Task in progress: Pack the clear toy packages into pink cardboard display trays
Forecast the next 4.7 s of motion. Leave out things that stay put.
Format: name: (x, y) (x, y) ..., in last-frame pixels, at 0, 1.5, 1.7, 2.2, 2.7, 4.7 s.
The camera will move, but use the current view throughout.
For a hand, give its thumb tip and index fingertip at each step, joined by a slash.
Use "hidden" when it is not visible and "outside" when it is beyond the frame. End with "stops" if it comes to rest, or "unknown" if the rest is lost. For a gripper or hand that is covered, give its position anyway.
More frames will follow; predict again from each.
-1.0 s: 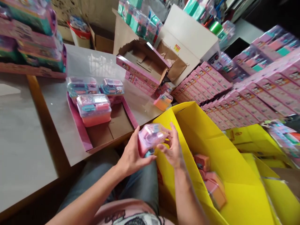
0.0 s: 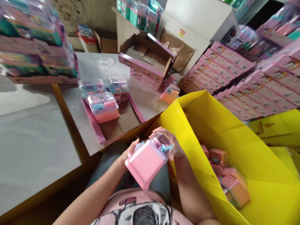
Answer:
pink toy package with clear lid: (149, 159) (129, 100) (125, 100) (129, 99) (128, 100) hidden
left hand: (134, 135)/(150, 140) (118, 106)/(119, 98) (117, 107)/(118, 96) (114, 107)/(114, 94) (113, 108)/(110, 91) unknown
right hand: (172, 161)/(156, 131) (134, 106)/(138, 93) (126, 107)/(125, 92) (118, 110)/(113, 108) (119, 111)/(113, 111) unknown

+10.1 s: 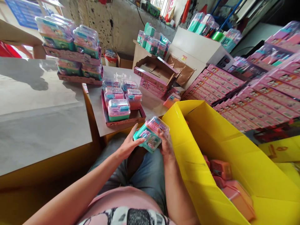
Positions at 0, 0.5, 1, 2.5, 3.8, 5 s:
teal toy package with clear lid: (151, 134) (158, 147) (156, 143) (150, 139) (156, 139) (158, 143)
left hand: (144, 138)/(139, 123) (139, 135)/(152, 139) (143, 146)/(149, 133) (135, 136)/(145, 134) (154, 150)/(152, 130) (156, 155)/(152, 134)

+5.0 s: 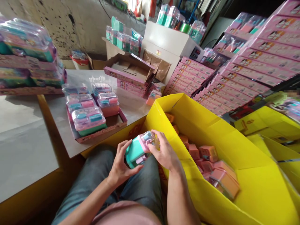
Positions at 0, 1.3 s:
teal toy package with clear lid: (141, 149) (130, 139)
left hand: (141, 163)/(133, 141) (131, 151)/(121, 134)
right hand: (150, 144)/(151, 131) (136, 141)/(140, 125)

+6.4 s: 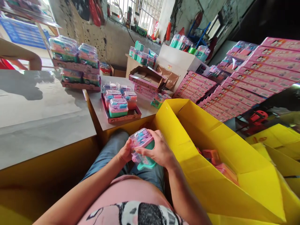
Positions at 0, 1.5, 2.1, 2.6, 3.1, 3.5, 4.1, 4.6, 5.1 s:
teal toy package with clear lid: (118, 108) (118, 108) (118, 108) (118, 108) (118, 108) (118, 108) (128, 101) (122, 106) (117, 103)
teal toy package with clear lid: (143, 149) (144, 165) (143, 169) (144, 158) (143, 128) (123, 133) (119, 132) (124, 128) (121, 132)
left hand: (130, 138)/(145, 138) (137, 143)/(148, 150) (139, 145)/(147, 154) (146, 142)/(148, 143) (136, 126)/(141, 124) (105, 132)/(119, 123) (111, 136)/(112, 118) (116, 130)/(116, 115) (113, 136)/(115, 120)
right hand: (137, 150)/(145, 131) (144, 146)/(144, 143) (144, 154)/(143, 144) (148, 154)/(153, 137) (156, 121)/(153, 118) (136, 109)/(141, 102) (126, 92)/(130, 88) (124, 108)/(122, 97) (118, 97)/(131, 97)

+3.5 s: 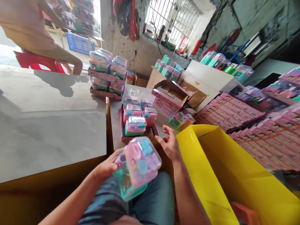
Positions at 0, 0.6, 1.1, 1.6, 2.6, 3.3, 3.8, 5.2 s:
teal toy package with clear lid: (135, 126) (149, 121) (141, 127) (136, 122) (131, 123) stops
teal toy package with clear lid: (137, 167) (132, 161) (138, 155) (134, 161) (134, 167) (143, 146) (159, 128) (149, 125)
left hand: (117, 165)/(134, 149) (122, 167)/(128, 138) (129, 158)/(132, 134) (124, 168)/(130, 141) (123, 174)/(131, 148) (140, 153)/(137, 138) (142, 124)/(143, 117) (137, 126)/(140, 117)
right hand: (157, 136)/(163, 126) (149, 112)/(154, 106) (143, 129)/(143, 113) (138, 115)/(152, 114) (134, 127)/(145, 115) (155, 155)/(158, 136) (160, 135)/(162, 128) (142, 132)/(139, 132)

